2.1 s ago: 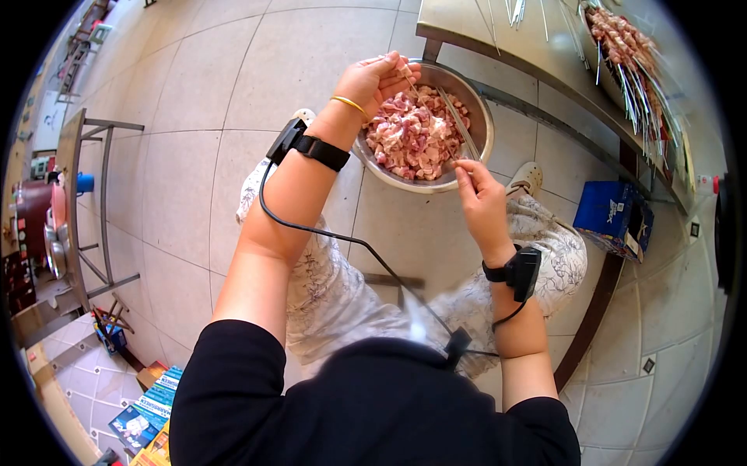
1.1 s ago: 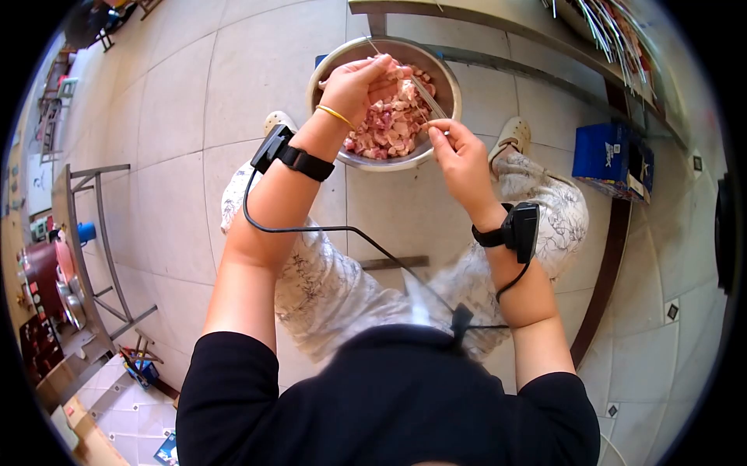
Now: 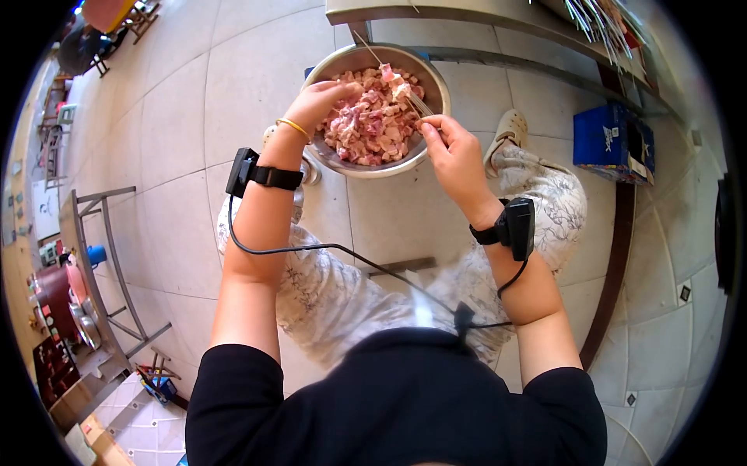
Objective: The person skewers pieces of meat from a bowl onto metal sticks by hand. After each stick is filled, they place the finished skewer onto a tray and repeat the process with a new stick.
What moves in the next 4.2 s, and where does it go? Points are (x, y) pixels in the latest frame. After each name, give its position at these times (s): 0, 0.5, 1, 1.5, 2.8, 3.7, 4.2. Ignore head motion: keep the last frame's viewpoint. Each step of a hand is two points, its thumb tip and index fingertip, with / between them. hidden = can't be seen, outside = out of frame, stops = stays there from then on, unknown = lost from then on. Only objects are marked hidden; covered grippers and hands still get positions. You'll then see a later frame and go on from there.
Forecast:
metal skewer: (391, 80) (358, 97) (357, 99) (359, 95) (370, 88) (401, 81) (395, 83)
piece of raw meat: hidden (305, 54) (305, 54) (317, 53) (357, 75) (384, 55) (376, 58)
left hand: (353, 86)/(356, 93) (301, 57)/(315, 53) (304, 55)/(315, 54) (312, 55)/(325, 51) (348, 66)/(362, 72) (370, 111)/(368, 110) (346, 94)/(353, 86)
right hand: (427, 129)/(425, 125) (407, 147)/(406, 144) (405, 146)/(405, 142) (400, 143)/(400, 136) (410, 138)/(407, 136) (431, 126)/(428, 122) (426, 126)/(423, 123)

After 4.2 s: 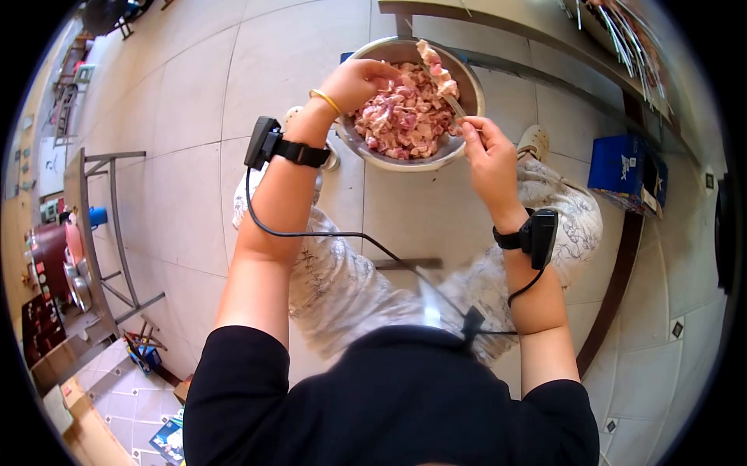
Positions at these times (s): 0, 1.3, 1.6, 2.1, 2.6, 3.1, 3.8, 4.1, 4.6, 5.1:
metal skewer: (442, 82) (404, 91) (402, 88) (404, 88) (401, 90) (406, 92) (412, 90) (423, 86) (428, 82) (423, 90)
piece of raw meat: hidden (355, 41) (354, 39) (359, 42) (365, 46) (373, 50) (389, 62) (399, 56) (403, 47) (399, 58)
left hand: (388, 84)/(395, 77) (345, 34)/(352, 33) (345, 33)/(350, 33) (352, 36)/(357, 37) (354, 38)/(364, 39) (359, 40)/(370, 42) (376, 48)/(386, 51) (392, 48)/(402, 54) (433, 92)/(434, 86) (384, 46)/(397, 49)
right hand: (466, 128)/(463, 125) (444, 147)/(442, 144) (443, 145)/(442, 142) (444, 145)/(443, 142) (440, 147)/(435, 144) (445, 144)/(440, 139) (443, 139)/(437, 136) (445, 134)/(437, 132) (450, 134)/(443, 132) (448, 138)/(441, 140)

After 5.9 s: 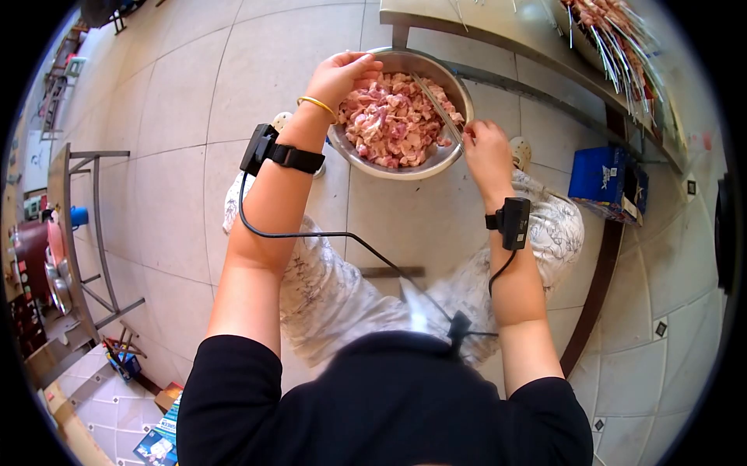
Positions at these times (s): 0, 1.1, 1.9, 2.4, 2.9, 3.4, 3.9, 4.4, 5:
metal skewer: hidden hidden (435, 105) (395, 101) (394, 102) (395, 99) (400, 99) (405, 97) (395, 96)
piece of raw meat: hidden hidden (374, 63) (354, 54) (356, 52) (363, 53) (375, 59) (381, 63) (369, 60)
left hand: (369, 56)/(374, 58) (392, 103)/(388, 96) (380, 53)/(387, 69) (355, 50)/(352, 48) (353, 46)/(354, 47) (358, 49)/(358, 50) (372, 56)/(378, 55) (381, 61)/(383, 62) (350, 45)/(365, 50)
right hand: (468, 135)/(471, 132) (458, 135)/(463, 138) (453, 139)/(457, 136) (437, 158)/(433, 155) (436, 155)/(432, 149) stops

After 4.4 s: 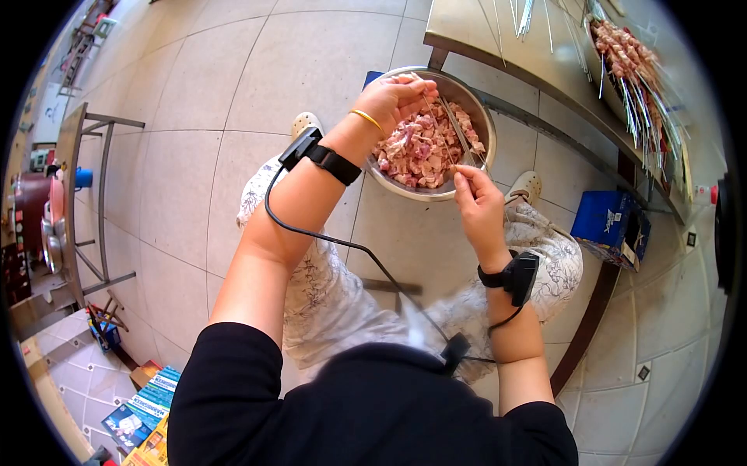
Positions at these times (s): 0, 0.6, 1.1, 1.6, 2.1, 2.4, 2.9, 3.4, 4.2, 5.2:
metal skewer: (438, 121) (429, 119) (435, 122) (458, 118) (469, 120) (473, 120) (439, 124) (436, 124) (432, 123) (440, 119)
piece of raw meat: (420, 84) (409, 79) (415, 85) (464, 137) (473, 129) (476, 129) hidden hidden hidden hidden
left hand: (421, 82)/(422, 84) (394, 60)/(407, 68) (407, 68)/(417, 78) (461, 125)/(464, 133) (431, 157)/(437, 155) (436, 153)/(437, 150) (404, 72)/(415, 78) (397, 61)/(406, 72) (397, 67)/(408, 74) (407, 59)/(425, 66)
right hand: (458, 179)/(454, 172) (458, 181)/(455, 175) (459, 180)/(457, 174) (474, 168)/(470, 165) (482, 172)/(480, 167) (486, 170)/(483, 166) (466, 181)/(462, 177) unknown

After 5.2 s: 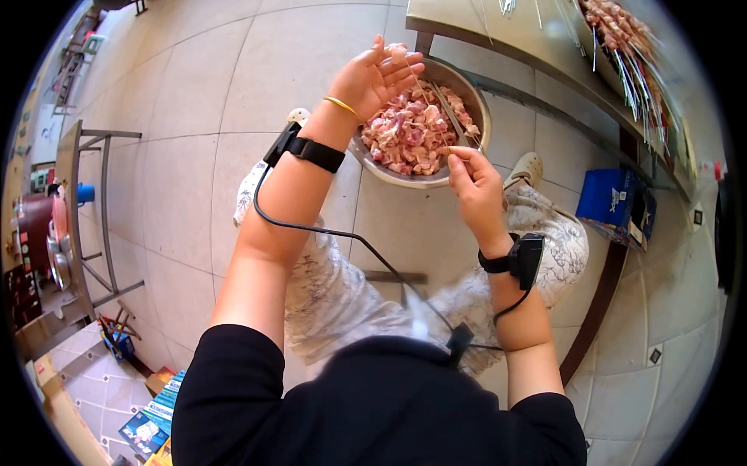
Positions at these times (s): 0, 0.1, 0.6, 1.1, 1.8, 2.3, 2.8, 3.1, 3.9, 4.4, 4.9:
metal skewer: (426, 103) (423, 101) (418, 106) (426, 103) (470, 108) (467, 107) (458, 106) (462, 104) (449, 101) (450, 101) (429, 117)
piece of raw meat: (397, 52) (396, 55) (398, 59) (417, 77) (468, 102) (465, 101) (457, 102) (460, 98) (450, 100) (451, 101) hidden
piece of raw meat: hidden hidden hidden hidden hidden hidden (401, 79) (418, 74) hidden hidden hidden
piece of raw meat: hidden hidden hidden hidden hidden hidden hidden hidden hidden (376, 103) (398, 75)
left hand: (387, 45)/(408, 51) (388, 46)/(407, 47) (395, 57)/(397, 57) (410, 65)/(420, 71) (409, 118)/(417, 114) (413, 132)/(417, 129) (406, 71)/(411, 82) (410, 58)/(415, 70) (383, 113)/(374, 112) (384, 106)/(373, 108) (386, 68)/(394, 70)
right hand: (450, 160)/(446, 153) (449, 160)/(446, 153) (441, 162)/(440, 155) (449, 157)/(445, 150) (482, 152)/(474, 149) (480, 151)/(474, 147) (474, 156)/(469, 154) (476, 155)/(471, 151) (470, 158)/(467, 153) (470, 160)/(467, 155) (457, 171)/(455, 167)

